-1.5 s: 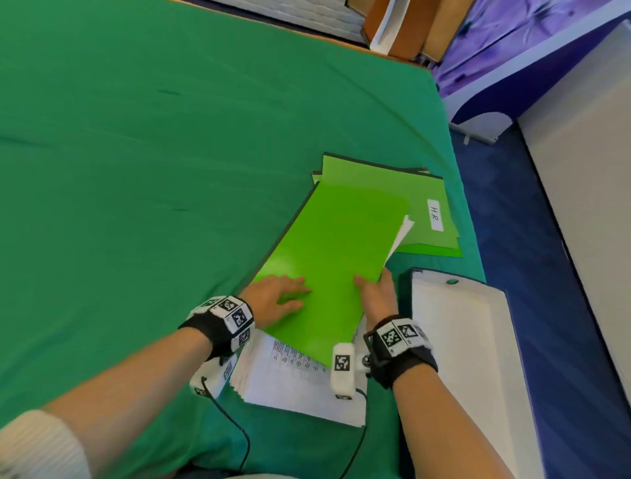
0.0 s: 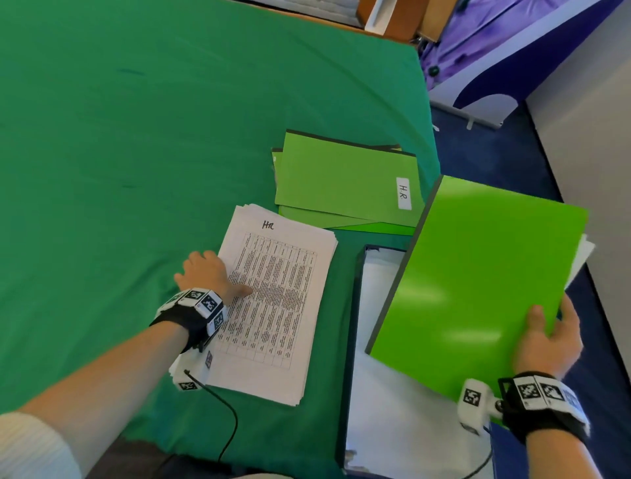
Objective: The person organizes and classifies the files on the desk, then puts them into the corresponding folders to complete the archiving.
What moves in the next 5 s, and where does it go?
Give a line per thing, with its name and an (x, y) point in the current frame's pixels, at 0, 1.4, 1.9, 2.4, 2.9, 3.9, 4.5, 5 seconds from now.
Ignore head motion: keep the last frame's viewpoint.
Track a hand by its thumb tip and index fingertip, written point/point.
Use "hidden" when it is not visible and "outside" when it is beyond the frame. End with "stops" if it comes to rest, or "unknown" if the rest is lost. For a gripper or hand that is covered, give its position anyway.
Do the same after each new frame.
bright green glossy folder: (478, 286) (414, 309) stops
stack of printed sheets marked HR: (269, 301) (259, 292) (271, 299) (278, 300) (276, 304) (281, 303) (287, 302) (281, 299)
left hand: (254, 289)/(209, 265) (228, 271)/(214, 280) (266, 275)/(257, 269) (269, 283)/(259, 281) (249, 274)/(251, 291) (260, 269)/(271, 281) (240, 216)/(242, 204) (259, 204)/(252, 212)
right hand: (539, 308)/(562, 292) (234, 282)/(269, 272) (277, 268)/(280, 277) (272, 280)/(269, 280) (262, 273)/(294, 265) (280, 265)/(281, 276) (292, 291)/(290, 283) (289, 284)/(297, 268)

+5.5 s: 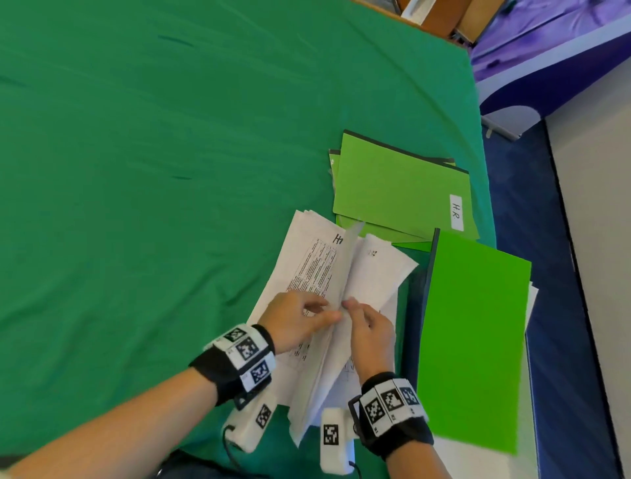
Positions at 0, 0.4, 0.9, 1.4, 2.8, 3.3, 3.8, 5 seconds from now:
stack of printed sheets marked HR: (335, 321) (335, 322) (338, 321) (340, 322) (355, 329) (352, 328) (351, 327) (352, 317)
left hand: (341, 313)/(330, 304) (351, 319)/(340, 310) (353, 317)/(339, 316) (319, 297)/(305, 315) (347, 297)/(356, 319) (314, 222)/(314, 214) (332, 291)/(335, 297) (325, 293)/(332, 267)
right hand: (349, 299)/(340, 305) (349, 302)/(333, 310) (354, 297)/(336, 302) (363, 308)/(356, 310) (349, 303)/(348, 306) (364, 329)/(398, 287) (355, 309)/(353, 302) (360, 308)/(365, 315)

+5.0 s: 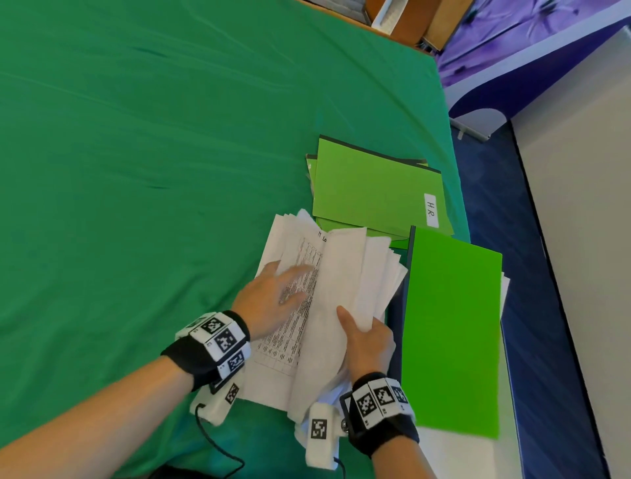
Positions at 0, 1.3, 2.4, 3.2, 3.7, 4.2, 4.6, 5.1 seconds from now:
stack of printed sheets marked HR: (335, 316) (331, 328) (313, 329) (323, 312) (336, 297) (403, 212) (330, 303) (383, 217)
left hand: (307, 294)/(313, 268) (292, 273)/(271, 248) (306, 290)/(308, 303) (319, 300)/(305, 294) (328, 269)/(321, 249) (318, 187)/(307, 148) (307, 225)/(304, 223) (316, 211)/(310, 192)
right hand: (343, 307)/(348, 313) (338, 326)/(347, 309) (300, 317)/(321, 302) (283, 322)/(280, 313) (374, 314)/(376, 293) (454, 276)/(459, 256) (376, 289)/(380, 279) (453, 241)/(470, 222)

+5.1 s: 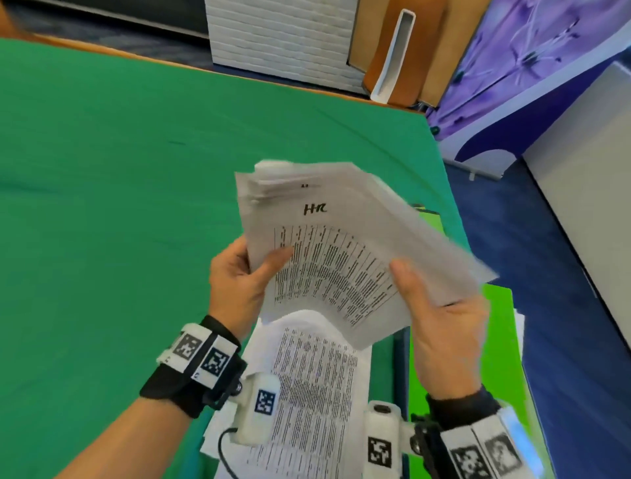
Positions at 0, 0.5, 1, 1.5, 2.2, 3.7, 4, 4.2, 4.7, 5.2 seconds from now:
stack of printed sheets marked HR: (340, 257) (345, 274) (439, 288) (426, 311) (438, 333) (328, 314) (384, 286) (384, 276) (324, 160) (324, 185)
green folder labeled H.R.: (430, 220) (430, 220) (430, 220) (374, 205) (294, 334) (248, 256) (288, 291) (292, 285) (234, 238) (234, 263)
left hand: (287, 257)/(283, 241) (301, 282)/(293, 279) (302, 262)/(295, 269) (327, 247)/(313, 250) (306, 359)/(273, 312) (284, 268)/(279, 282) (263, 301)/(239, 295) (273, 301)/(244, 290) (218, 234)/(252, 257) (236, 260)/(264, 271)
right hand: (397, 273)/(409, 255) (360, 308)/(369, 294) (467, 306)/(463, 311) (457, 322)/(457, 335) (480, 349)/(480, 349) (365, 313)/(363, 332) (382, 306)/(365, 330) (353, 301)/(350, 314) (320, 238)/(332, 189) (310, 272)/(314, 212)

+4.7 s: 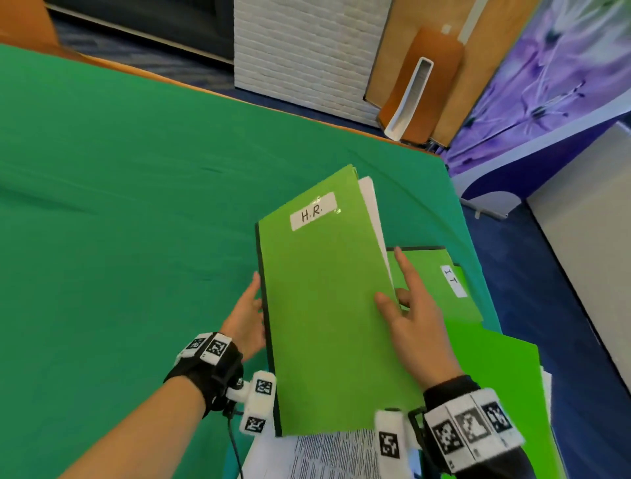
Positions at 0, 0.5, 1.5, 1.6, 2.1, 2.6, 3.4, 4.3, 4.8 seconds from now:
stack of printed sheets marked HR: (373, 212) (371, 236) hidden hidden hidden hidden hidden hidden hidden
green folder labeled H.R.: (330, 311) (331, 335) (431, 323) (476, 353) (527, 430) (524, 445) (505, 438) stops
stack of printed sheets marked IT LOGS: (335, 330) (335, 330) (335, 330) (335, 330) (335, 330) (335, 330) (335, 330) (317, 401) (329, 377)
printed sheets marked TASKLIST: (325, 454) (325, 454) (325, 454) (325, 454) (325, 454) (325, 454) (325, 454) (394, 436) (388, 443)
left hand: (263, 275)/(291, 298) (277, 302)/(302, 313) (360, 337)/(354, 339) (383, 352)/(380, 351) (447, 444)/(426, 398) (451, 458)/(428, 410) (296, 392)/(279, 381) (317, 393)/(277, 359) (327, 385)/(303, 362)
right hand: (376, 295)/(391, 248) (367, 330)/(376, 272) (477, 375)/(491, 361) (533, 401)/(549, 394) (566, 458)/(571, 451) (530, 476)/(565, 474) (378, 412)/(397, 413) (480, 409)/(477, 417) (468, 413)/(461, 425)

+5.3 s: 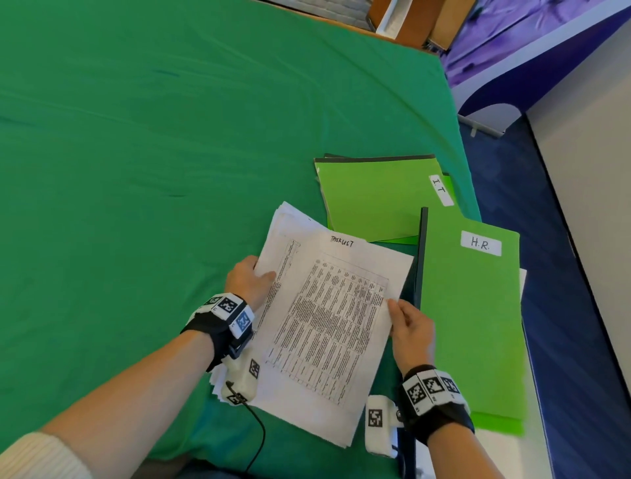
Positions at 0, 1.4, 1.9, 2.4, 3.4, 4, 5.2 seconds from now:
stack of printed sheets marked IT LOGS: (279, 272) (285, 272) (274, 180) (308, 311) (367, 204) (365, 286) (322, 316)
printed sheets marked TASKLIST: (327, 331) (331, 350) (341, 349) (378, 268) (390, 53) (368, 247) hidden
left hand: (275, 273)/(268, 267) (282, 264)/(279, 256) (218, 161)/(220, 137) (280, 274)/(266, 264) (309, 186)/(301, 165) (270, 241)/(277, 250) (307, 296)/(302, 304)
right hand: (389, 303)/(382, 304) (386, 318)/(386, 316) (388, 310)/(391, 308) (374, 289)/(362, 297) (404, 222)/(421, 206) (394, 261)/(395, 257) (309, 271)/(326, 285)

